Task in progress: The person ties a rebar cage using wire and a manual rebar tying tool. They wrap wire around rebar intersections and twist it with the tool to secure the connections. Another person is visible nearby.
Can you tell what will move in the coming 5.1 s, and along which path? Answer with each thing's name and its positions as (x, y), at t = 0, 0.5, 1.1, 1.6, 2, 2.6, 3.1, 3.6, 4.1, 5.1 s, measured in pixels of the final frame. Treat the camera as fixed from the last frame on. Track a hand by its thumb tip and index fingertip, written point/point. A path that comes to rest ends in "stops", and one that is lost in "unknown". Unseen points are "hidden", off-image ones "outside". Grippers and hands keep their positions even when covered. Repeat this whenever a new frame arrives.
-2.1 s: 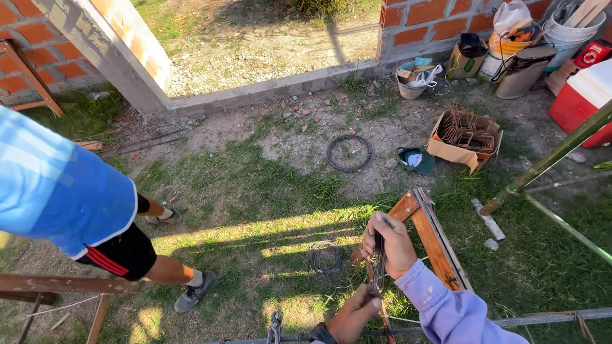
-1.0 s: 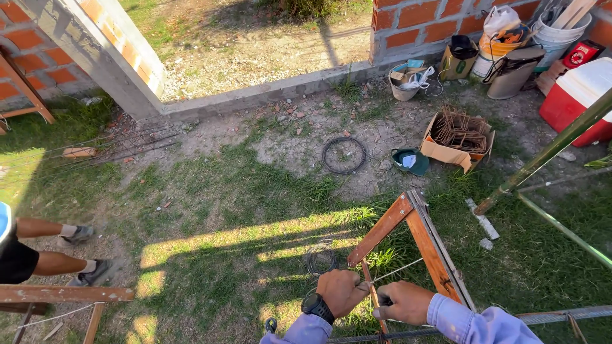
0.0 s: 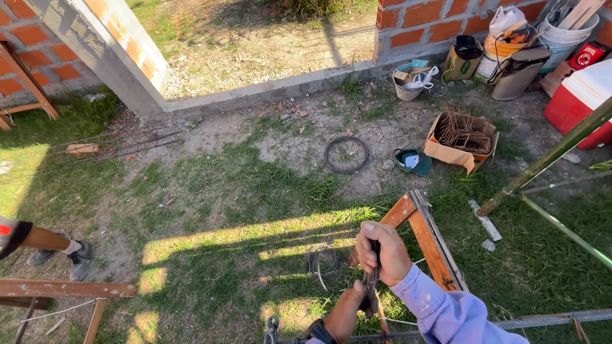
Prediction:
bundle of thin tie wire: (372, 272) (381, 327) (387, 268) (398, 237) (381, 261) (376, 299) (387, 245) (364, 289) (413, 307) outside
left hand: (356, 281)/(378, 312) (341, 234)/(332, 234) (351, 257)/(334, 269) (338, 263)/(350, 281) (375, 276)/(383, 283) (384, 298)/(376, 307) (344, 271)/(355, 295) (369, 282)/(364, 281) (347, 252)/(351, 249) (270, 239)/(272, 235)
right hand: (363, 227)/(367, 248) (380, 319)/(363, 312) (374, 275)/(385, 281) (388, 232)/(374, 239) (391, 203)/(390, 223) (382, 322)/(379, 304) (372, 240)/(360, 242) (343, 312)/(365, 301) outside outside

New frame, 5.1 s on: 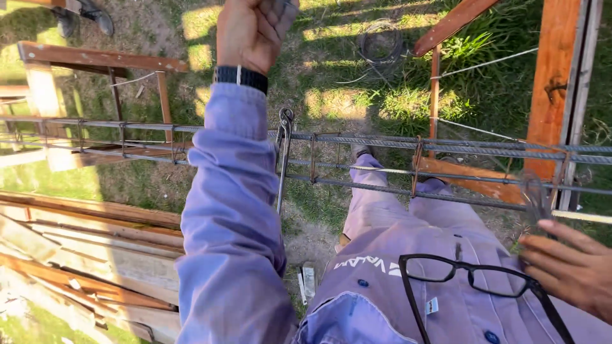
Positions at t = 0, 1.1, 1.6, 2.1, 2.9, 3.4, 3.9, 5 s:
long steel tying pincers: (283, 153) (269, 148) outside (495, 186) (465, 176) (454, 184) (435, 198) (435, 190)
bundle of thin tie wire: (535, 203) (365, 126) (390, 123) (436, 107) (434, 123) (444, 122) (441, 111) (456, 122)
left hand: outside (368, 119)/(376, 104) (386, 99)/(398, 97) (437, 75)/(459, 75) (443, 86)/(461, 92) (442, 88)/(451, 104) (444, 84)/(450, 103) (462, 98)/(475, 113)
right hand: (536, 284)/(526, 264) (255, 116)/(270, 101) outside (483, 217)/(483, 183) (452, 199)/(463, 177) (430, 224)/(442, 216) (425, 249)/(413, 244) (395, 246)/(414, 258)

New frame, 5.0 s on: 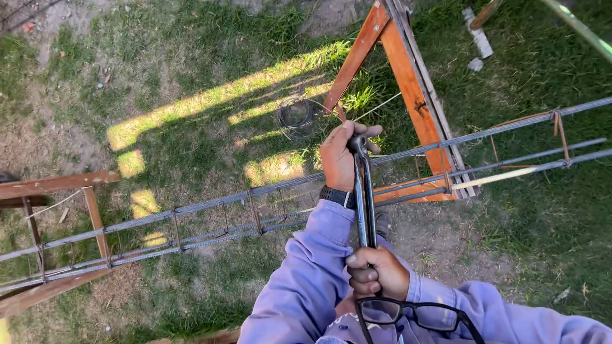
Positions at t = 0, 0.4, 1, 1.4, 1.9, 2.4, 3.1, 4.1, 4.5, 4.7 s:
long steel tying pincers: (364, 205) (369, 211) (373, 211) (378, 210) (405, 170) (343, 119) (357, 74) (479, 298) (432, 329) (453, 343)
bundle of thin tie wire: (352, 145) (355, 151) (360, 154) (365, 154) (342, 165) (287, 199) hidden hidden hidden hidden
left hand: (348, 126)/(362, 134) (351, 130)/(364, 137) (359, 130)/(367, 139) (358, 130)/(371, 137) (341, 146)/(349, 157) (350, 195)/(353, 211) (326, 224)/(315, 242) outside outside outside
right hand: (351, 267)/(371, 271) (359, 275)/(377, 275) (363, 274)/(378, 272) (366, 270)/(379, 269) (405, 204)/(385, 201) (352, 162)/(352, 152) (361, 127)/(370, 133) (434, 325)/(427, 325) (401, 339)/(400, 339) (438, 343)/outside

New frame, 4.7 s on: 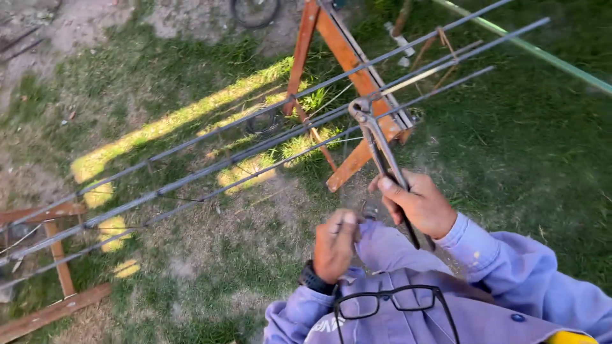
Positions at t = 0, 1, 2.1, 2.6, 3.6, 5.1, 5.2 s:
long steel tying pincers: (387, 164) (535, 14) (462, 39) stops
bundle of thin tie wire: hidden (396, 142) hidden hidden (323, 146) (340, 192) (339, 190)
left hand: (347, 214)/(362, 220) (337, 128)/(348, 129) (370, 92)/(365, 86) (368, 74)/(366, 83) (367, 71)/(370, 81) (372, 80)/(369, 86) (373, 77)/(368, 83)
right hand: (381, 177)/(376, 193) outside (355, 68)/(365, 75) (348, 68)/(354, 72) (370, 71)/(366, 66) (357, 73)/(360, 70) (357, 71)/(360, 68)

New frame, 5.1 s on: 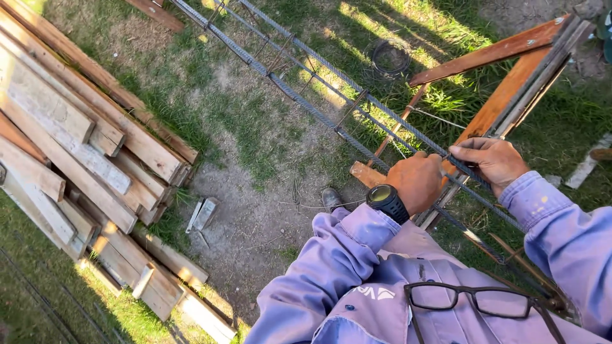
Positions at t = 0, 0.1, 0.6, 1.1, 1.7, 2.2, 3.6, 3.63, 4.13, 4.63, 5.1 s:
long steel tying pincers: (521, 272) (521, 272) (521, 272) (521, 272) (521, 272) hidden hidden hidden (540, 278) outside (578, 184)
bundle of thin tie wire: (297, 194) (294, 194) (322, 121) outside (470, 31) outside hidden hidden (538, 124) stops
left hand: (440, 174)/(432, 172) (440, 174)/(432, 171) (420, 172)/(419, 178) (487, 85)/(476, 85) (540, 134)/(536, 123) (557, 146)/(556, 150) (454, 147)/(442, 151) (449, 147)/(437, 150) (475, 148)/(470, 153) (496, 128)/(489, 142) (494, 123)/(499, 132)
right hand: (451, 150)/(457, 151) (452, 149)/(457, 151) (440, 153)/(452, 151) (446, 153)/(456, 148) (456, 150)/(467, 157) (447, 145)/(452, 144) (564, 144)/(569, 130) (586, 150)/(593, 135) (543, 325)/(558, 291) outside outside/(593, 185)

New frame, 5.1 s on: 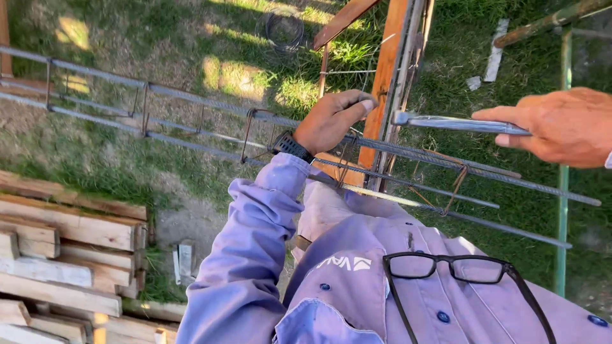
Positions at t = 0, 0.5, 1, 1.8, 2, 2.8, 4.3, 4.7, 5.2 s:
long steel tying pincers: (464, 124) (435, 90) (429, 84) (412, 84) (411, 76) (464, 100) (452, 71) (410, 88) (465, 53)
left hand: (370, 104)/(380, 106) (363, 108)/(380, 107) (362, 113)/(378, 109) (366, 112)/(372, 113) (367, 109)/(366, 113) (401, 102)/(398, 104) (479, 77)/(458, 77) (468, 72)/(436, 72) (495, 80)/(465, 63)
right hand: (502, 139)/(477, 117) (478, 64)/(425, 67) (471, 52)/(423, 53) (463, 46)/(400, 49) (453, 26)/(395, 37) (497, 67)/(528, 58) (498, 60)/(512, 59) (466, 6)/outside (478, 15)/(496, 16)

